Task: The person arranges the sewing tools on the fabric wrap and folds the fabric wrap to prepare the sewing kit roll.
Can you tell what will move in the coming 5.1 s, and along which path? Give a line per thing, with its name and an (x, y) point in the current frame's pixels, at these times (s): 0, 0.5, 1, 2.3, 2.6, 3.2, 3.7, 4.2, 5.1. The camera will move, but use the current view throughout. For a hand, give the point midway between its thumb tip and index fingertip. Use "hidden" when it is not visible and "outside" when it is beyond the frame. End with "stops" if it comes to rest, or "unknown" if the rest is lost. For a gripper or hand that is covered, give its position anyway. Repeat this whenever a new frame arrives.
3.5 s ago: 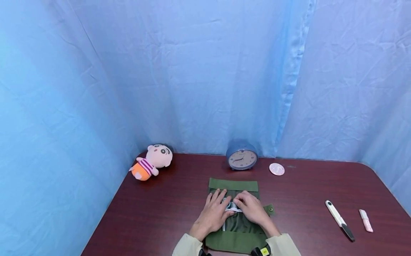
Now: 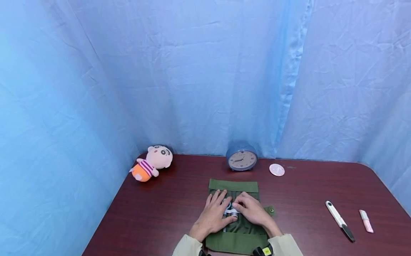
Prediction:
right hand: (236, 204) (237, 201) (244, 198) (295, 204) (314, 209) (343, 216) (353, 222) (350, 226) (348, 231)

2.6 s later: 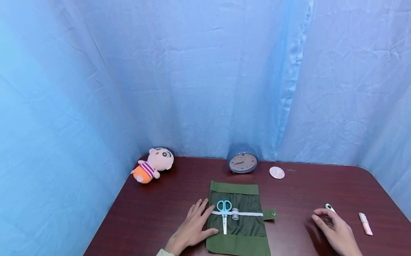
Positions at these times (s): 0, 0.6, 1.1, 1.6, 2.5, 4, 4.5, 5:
white and black thread snips: (331, 209) (331, 209) (331, 209) (331, 209) (339, 220) stops
right hand: (314, 212) (342, 218) (353, 225) (350, 229) (348, 233) (356, 227) (360, 225) (361, 223)

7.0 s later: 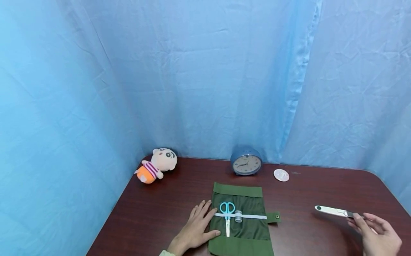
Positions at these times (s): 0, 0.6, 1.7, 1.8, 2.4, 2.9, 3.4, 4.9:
white and black thread snips: (339, 213) (320, 206) (286, 199) (283, 199) (270, 199) (262, 201) (259, 205) (253, 204)
right hand: (362, 211) (336, 203) (300, 194) (298, 194) (284, 194) (274, 194) (271, 195) (260, 189)

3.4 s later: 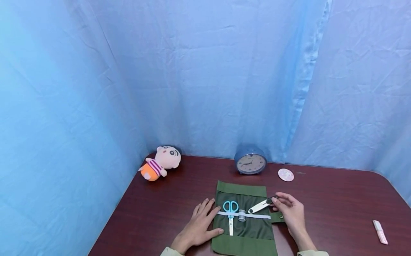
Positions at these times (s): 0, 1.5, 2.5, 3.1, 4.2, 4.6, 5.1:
white and black thread snips: (263, 205) (257, 203) (252, 207) (250, 212) (250, 220) stops
right hand: (275, 195) (264, 189) (257, 190) (253, 196) (252, 201) (255, 197) (269, 195)

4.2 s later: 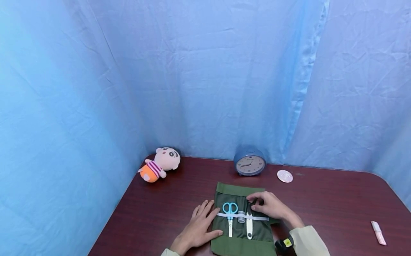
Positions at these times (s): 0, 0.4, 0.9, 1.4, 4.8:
right hand: (251, 202) (254, 198) (268, 196) (285, 199) unknown

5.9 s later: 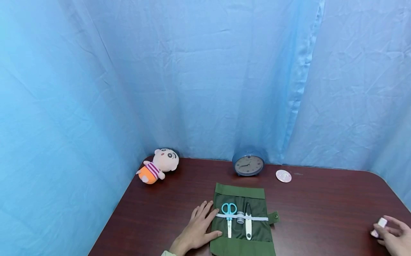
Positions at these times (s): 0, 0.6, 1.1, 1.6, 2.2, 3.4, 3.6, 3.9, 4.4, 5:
small pink and white tube: hidden (378, 225) (378, 224) (364, 215) (350, 210) (304, 198) (296, 196) (285, 194) (273, 195) (265, 199)

